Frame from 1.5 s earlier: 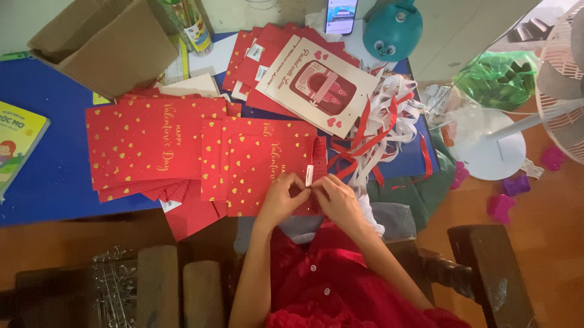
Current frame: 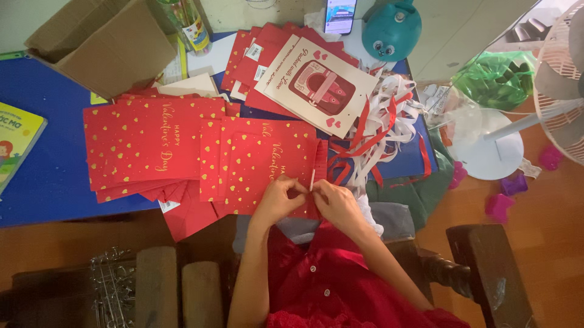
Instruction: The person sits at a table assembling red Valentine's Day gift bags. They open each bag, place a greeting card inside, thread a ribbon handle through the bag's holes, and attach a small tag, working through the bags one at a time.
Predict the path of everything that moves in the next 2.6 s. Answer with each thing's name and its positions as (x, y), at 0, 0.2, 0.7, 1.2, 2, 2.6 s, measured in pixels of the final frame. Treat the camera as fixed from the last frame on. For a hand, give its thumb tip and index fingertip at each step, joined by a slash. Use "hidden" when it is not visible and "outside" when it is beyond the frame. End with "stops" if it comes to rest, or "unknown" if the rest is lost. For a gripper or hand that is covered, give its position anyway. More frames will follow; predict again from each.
red Valentine's gift bag with gold hearts and white tag: (271, 174) (271, 174) (273, 175) (270, 174) (277, 179) (291, 171)
left hand: (303, 198)/(305, 192) (304, 194)/(302, 192) (322, 199)/(309, 186) (309, 192)/(303, 186) (313, 186)/(310, 184) (310, 187)/(313, 183)
right hand: (316, 194)/(315, 188) (316, 195)/(314, 188) (325, 190)/(326, 184) (361, 141)/(364, 137) (313, 210)/(322, 172) (345, 187)/(342, 170)

